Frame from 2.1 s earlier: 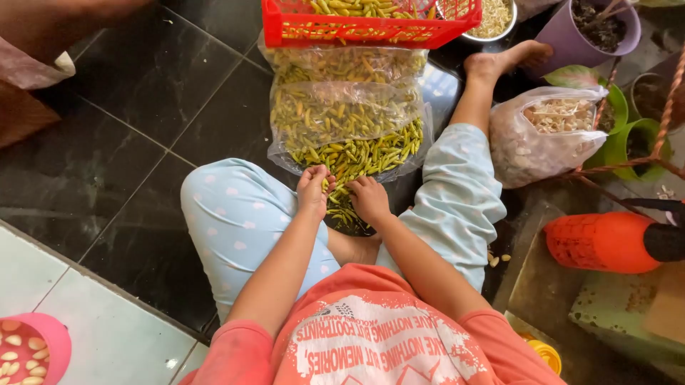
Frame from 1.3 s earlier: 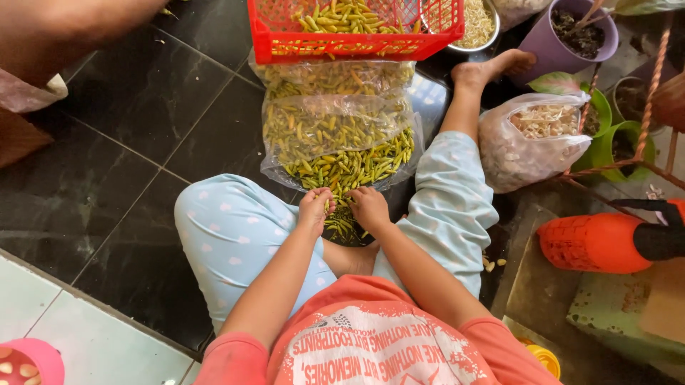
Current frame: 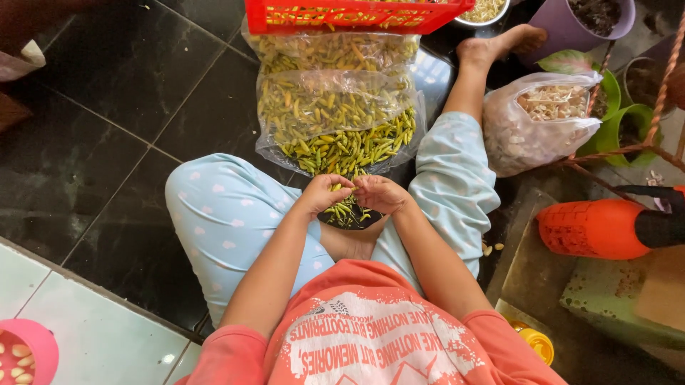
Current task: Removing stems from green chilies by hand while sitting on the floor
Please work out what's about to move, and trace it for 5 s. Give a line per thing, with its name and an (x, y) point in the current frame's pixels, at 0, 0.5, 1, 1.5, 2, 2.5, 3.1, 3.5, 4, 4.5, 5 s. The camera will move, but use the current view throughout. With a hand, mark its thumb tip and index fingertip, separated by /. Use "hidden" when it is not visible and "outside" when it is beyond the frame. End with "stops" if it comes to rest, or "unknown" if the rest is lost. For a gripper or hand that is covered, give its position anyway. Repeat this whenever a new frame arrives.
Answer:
handful of green chilies: (339, 187) (321, 181) (327, 177) (336, 186) (321, 180) (329, 179) (323, 184) outside hidden hidden hidden
left hand: (349, 193)/(351, 186) (322, 165)/(318, 161) (339, 167)/(336, 167) (349, 195)/(347, 189) (317, 159)/(321, 161) (339, 167)/(336, 170) (326, 166)/(322, 169) outside (299, 144)/(304, 144) (318, 158)/(316, 159) (323, 162)/(320, 161)
right hand: (360, 180)/(361, 183) (343, 206)/(343, 201) (349, 174)/(353, 171) (350, 186)/(356, 192) (345, 184)/(347, 181) (343, 177)/(346, 176) (346, 184)/(348, 185) (362, 179)/(360, 174) (314, 206)/(307, 197) (353, 178)/(352, 176) (344, 173)/(348, 171)

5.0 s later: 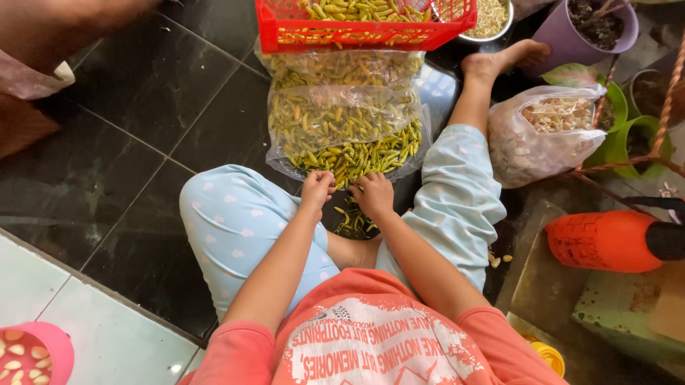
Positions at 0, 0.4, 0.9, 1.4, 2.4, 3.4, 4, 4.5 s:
left hand: (333, 176)/(330, 176) (354, 192)/(352, 183) (352, 203)/(352, 200) (339, 186)/(341, 185) (352, 190)/(353, 187) (361, 197)/(355, 188) (359, 197)/(359, 188) (345, 184)/(344, 178)
right hand: (353, 186)/(357, 185) (352, 184)/(354, 183) (355, 196)/(357, 199) (353, 192)/(364, 200) (358, 183)/(359, 185) (360, 188)/(361, 189) (367, 184)/(365, 187) (376, 188)/(374, 179)

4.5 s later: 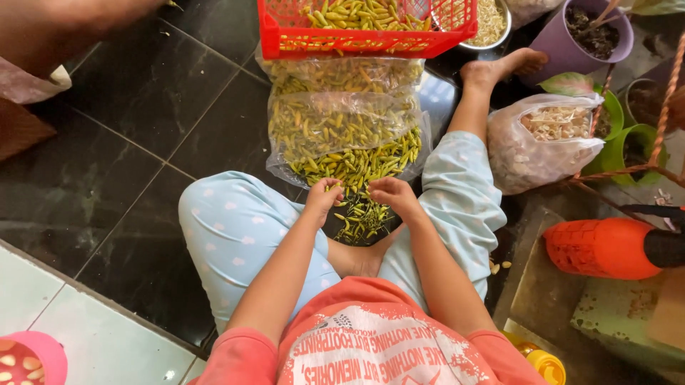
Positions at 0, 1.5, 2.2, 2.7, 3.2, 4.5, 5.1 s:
handful of green chilies: (333, 189) (328, 196) (338, 193) (338, 193) (335, 194) (334, 196) (331, 204)
left hand: (342, 189)/(341, 182) (331, 179)/(329, 181) (354, 192)/(349, 188) (357, 197)/(352, 192) (342, 182)/(342, 180) (335, 180)/(336, 182) (342, 187)/(337, 184)
right hand: (373, 193)/(371, 184) (364, 192)/(368, 188) (354, 187)/(356, 185) (353, 190)/(356, 188) (358, 192)/(359, 186) (367, 197)/(366, 193) (363, 203)/(369, 205)

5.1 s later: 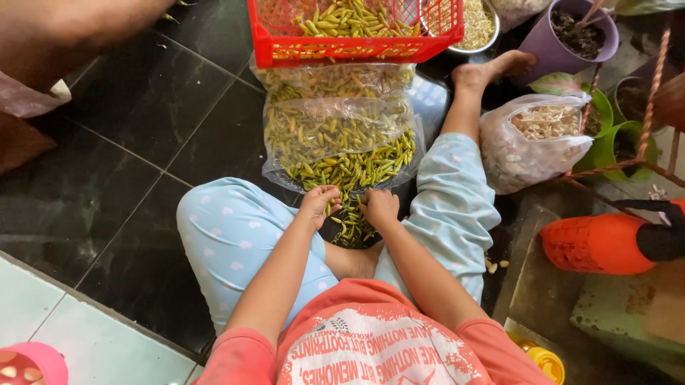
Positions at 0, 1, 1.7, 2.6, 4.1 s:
handful of green chilies: (329, 206) (323, 197) (328, 206) (326, 201) (368, 4)
left hand: (339, 189)/(334, 186) (329, 181)/(328, 181) (339, 190)/(334, 187) (327, 178)/(328, 189) outside/(341, 1)
right hand: (361, 205)/(366, 207) (347, 197)/(346, 199) (343, 194)/(345, 194) (373, 205)/(379, 203) (368, 199)/(370, 198)

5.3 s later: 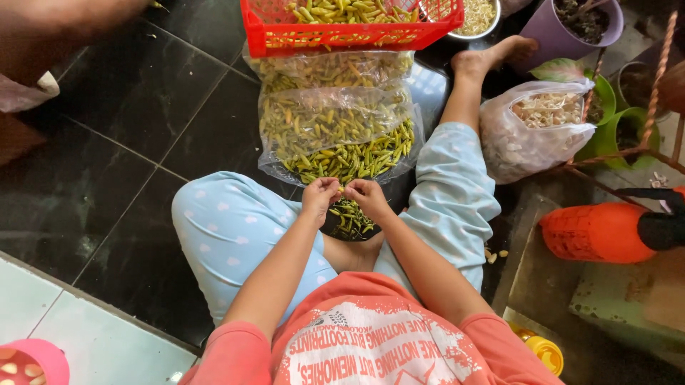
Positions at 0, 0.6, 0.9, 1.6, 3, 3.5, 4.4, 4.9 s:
left hand: (337, 182)/(335, 178) (346, 198)/(343, 192) (343, 199)/(343, 193) (346, 186)/(344, 185) (341, 186)/(341, 183) (327, 182)/(331, 179) (337, 183)/(335, 179) (350, 188)/(344, 184)
right hand: (346, 190)/(346, 193) (348, 189)/(353, 194) (357, 185)/(360, 194) (343, 187)/(345, 181) (366, 175)/(366, 181) (345, 192)/(347, 187) (353, 209)/(360, 206) (351, 192)/(351, 191)

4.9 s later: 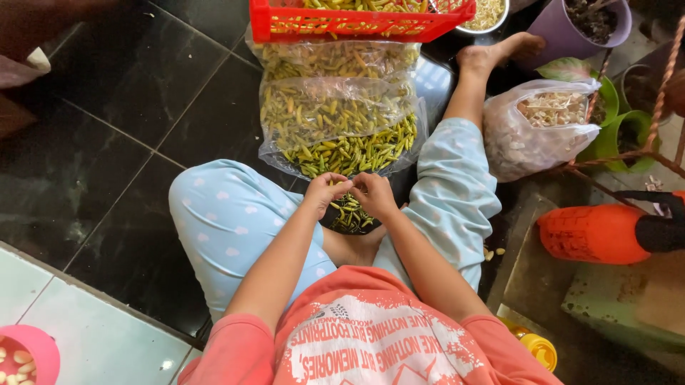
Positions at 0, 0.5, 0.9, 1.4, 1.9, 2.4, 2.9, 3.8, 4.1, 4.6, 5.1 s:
left hand: (352, 184)/(345, 179) (352, 195)/(350, 193) (343, 181)/(342, 178) (340, 178)/(341, 174) (348, 182)/(347, 181) (343, 177)/(338, 181) (348, 183)/(340, 187) (348, 193)/(347, 188) (330, 170)/(333, 167) (350, 179)/(346, 178) (347, 178)/(347, 182)
right hand: (353, 187)/(353, 186) (351, 193)/(357, 196) (365, 195)/(358, 189) (369, 202)/(372, 198) (352, 183)/(354, 182) (350, 194)/(347, 191) (348, 209)/(350, 204) (352, 179)/(355, 186) (344, 198)/(346, 197) (348, 181)/(353, 183) (349, 180)/(349, 190)

